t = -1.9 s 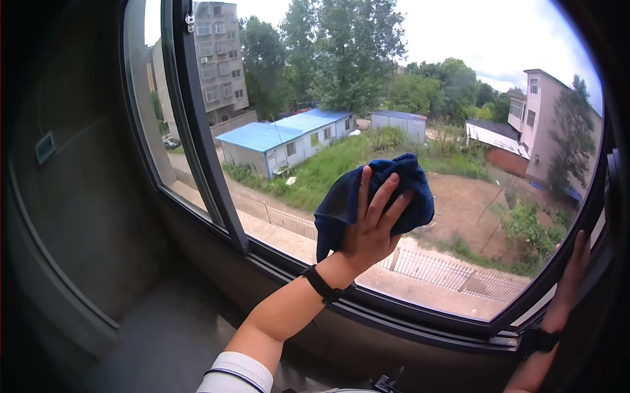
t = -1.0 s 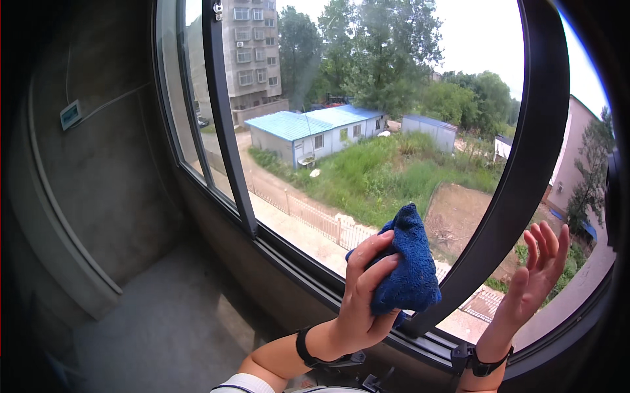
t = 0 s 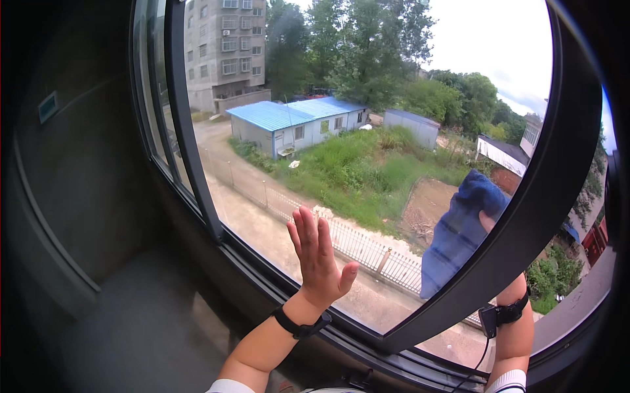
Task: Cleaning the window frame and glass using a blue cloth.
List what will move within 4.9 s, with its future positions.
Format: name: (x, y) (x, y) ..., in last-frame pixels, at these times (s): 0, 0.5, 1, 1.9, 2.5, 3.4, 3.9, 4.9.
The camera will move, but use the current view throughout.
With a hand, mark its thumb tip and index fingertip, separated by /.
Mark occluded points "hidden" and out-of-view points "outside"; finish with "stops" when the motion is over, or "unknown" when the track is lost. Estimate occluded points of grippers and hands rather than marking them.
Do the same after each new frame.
blue cloth: (461, 231) (320, 202) (403, 164) (481, 99) (434, 246) (529, 216) (384, 277) hidden
dark-framed sliding window sash with latch: (359, 133) (359, 133) (359, 133) (359, 133) (359, 133) (359, 133) (359, 133) (432, 72)
left hand: (359, 265)/(318, 216) (380, 286)/(340, 237) (430, 311)/(396, 269) (446, 311)/(420, 270) (445, 312)/(417, 271) unknown
right hand: (483, 213)/(483, 196) (346, 222)/(314, 213) (460, 138)/(380, 129) (554, 107)/(491, 41) (478, 252)/(394, 216) (561, 231)/(493, 157) (401, 276)/(377, 254) unknown

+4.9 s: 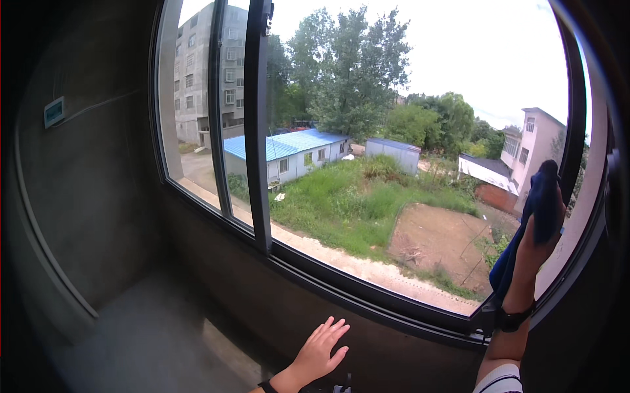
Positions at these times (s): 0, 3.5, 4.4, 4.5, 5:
blue cloth: (530, 226) hidden (403, 312) (370, 310) (228, 271)
dark-framed sliding window sash with latch: (418, 138) (299, 155) (300, 160) (300, 160) (240, 153)
left hand: (347, 349)/(348, 326) (190, 194)/(175, 183) (214, 195)/(232, 200) (223, 195)/(240, 201) (240, 192)/(265, 209)

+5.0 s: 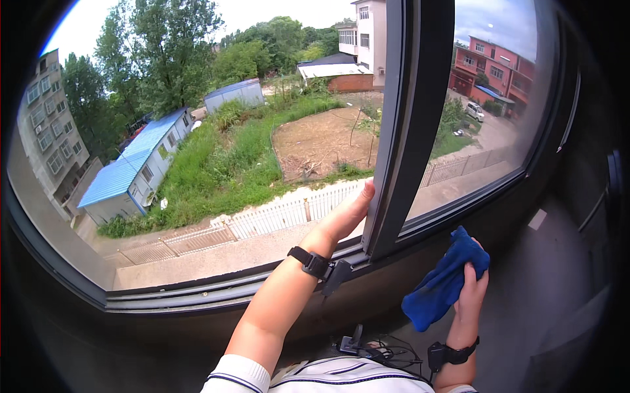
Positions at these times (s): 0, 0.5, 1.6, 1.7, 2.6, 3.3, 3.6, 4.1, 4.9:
blue cloth: (445, 280) (406, 345) (105, 260) (100, 225) (265, 152) (306, 148) (211, 47) (398, 190) (230, 145)
dark-framed sliding window sash with latch: (477, 103) (445, 84) (216, 105) stops
left hand: (367, 184)/(390, 184) (284, 207)/(326, 209) (104, 266)/(93, 244) (91, 209)/(92, 193) (263, 97)/(307, 83) (309, 92)/(349, 91) (179, 34)/(238, 12) (419, 160)/(431, 165) (185, 132)/(218, 135)
right hand: (468, 261)/(472, 242) (413, 343)/(427, 319) (94, 302)/(93, 259) (103, 282)/(87, 248) (138, 237)/(119, 206) (153, 238)/(138, 205) (155, 234)/(134, 203) (170, 234)/(154, 202) (146, 231)/(118, 197)

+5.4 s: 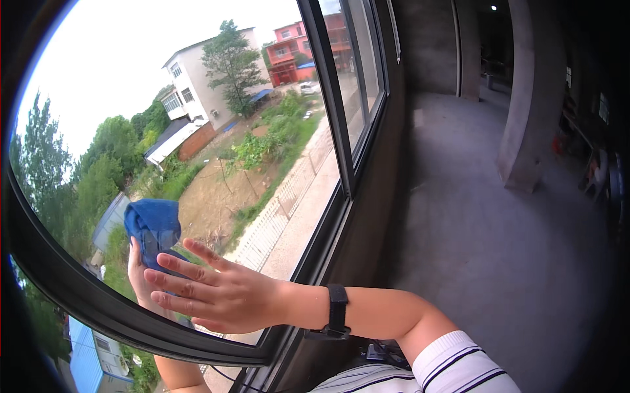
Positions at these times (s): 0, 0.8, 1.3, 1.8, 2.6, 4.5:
blue cloth: (156, 236) (298, 302) (276, 37) (314, 27) (314, 35) (286, 37)
left hand: (125, 242)/(144, 233) (296, 306)/(238, 299) outside (308, 36)/(302, 9) (281, 1)/outside outside
right hand: (200, 321)/(157, 298) (423, 237)/(414, 223) (432, 213)/(424, 202) (316, 115)/(330, 70) (325, 124)/(329, 89) (325, 126)/(327, 89)

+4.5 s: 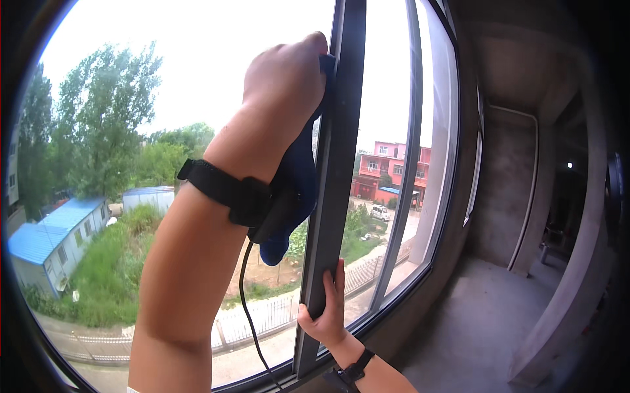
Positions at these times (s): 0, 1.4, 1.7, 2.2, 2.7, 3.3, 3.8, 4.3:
blue cloth: (295, 182) (303, 282) (298, 322) (295, 358) (260, 390) outside (298, 391) (363, 329)
left hand: (315, 71)/(322, 52) (300, 305)/(308, 286) (297, 339)/(303, 325) (296, 373)/(302, 357) (297, 382)/(298, 369) outside outside/(287, 386) outside
right hand: (304, 306)/(325, 269) (326, 309)/(334, 268) (325, 307)/(338, 263) (326, 303)/(339, 262) (327, 300)/(341, 261) (318, 295)/(336, 263) outside/(306, 365) (350, 332)/(363, 304)

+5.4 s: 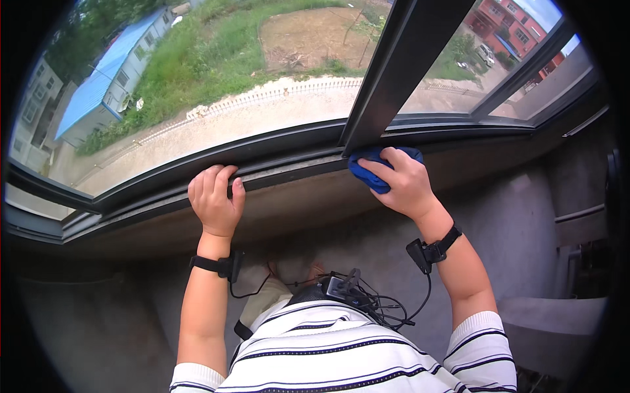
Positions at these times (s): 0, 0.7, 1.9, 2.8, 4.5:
blue cloth: (379, 167) (395, 159) (468, 155) (500, 54) (463, 140)
right hand: (376, 181)/(362, 162) (397, 167)/(389, 138) (469, 143)/(473, 128) (498, 40)/(519, 28) (463, 137)/(473, 125)

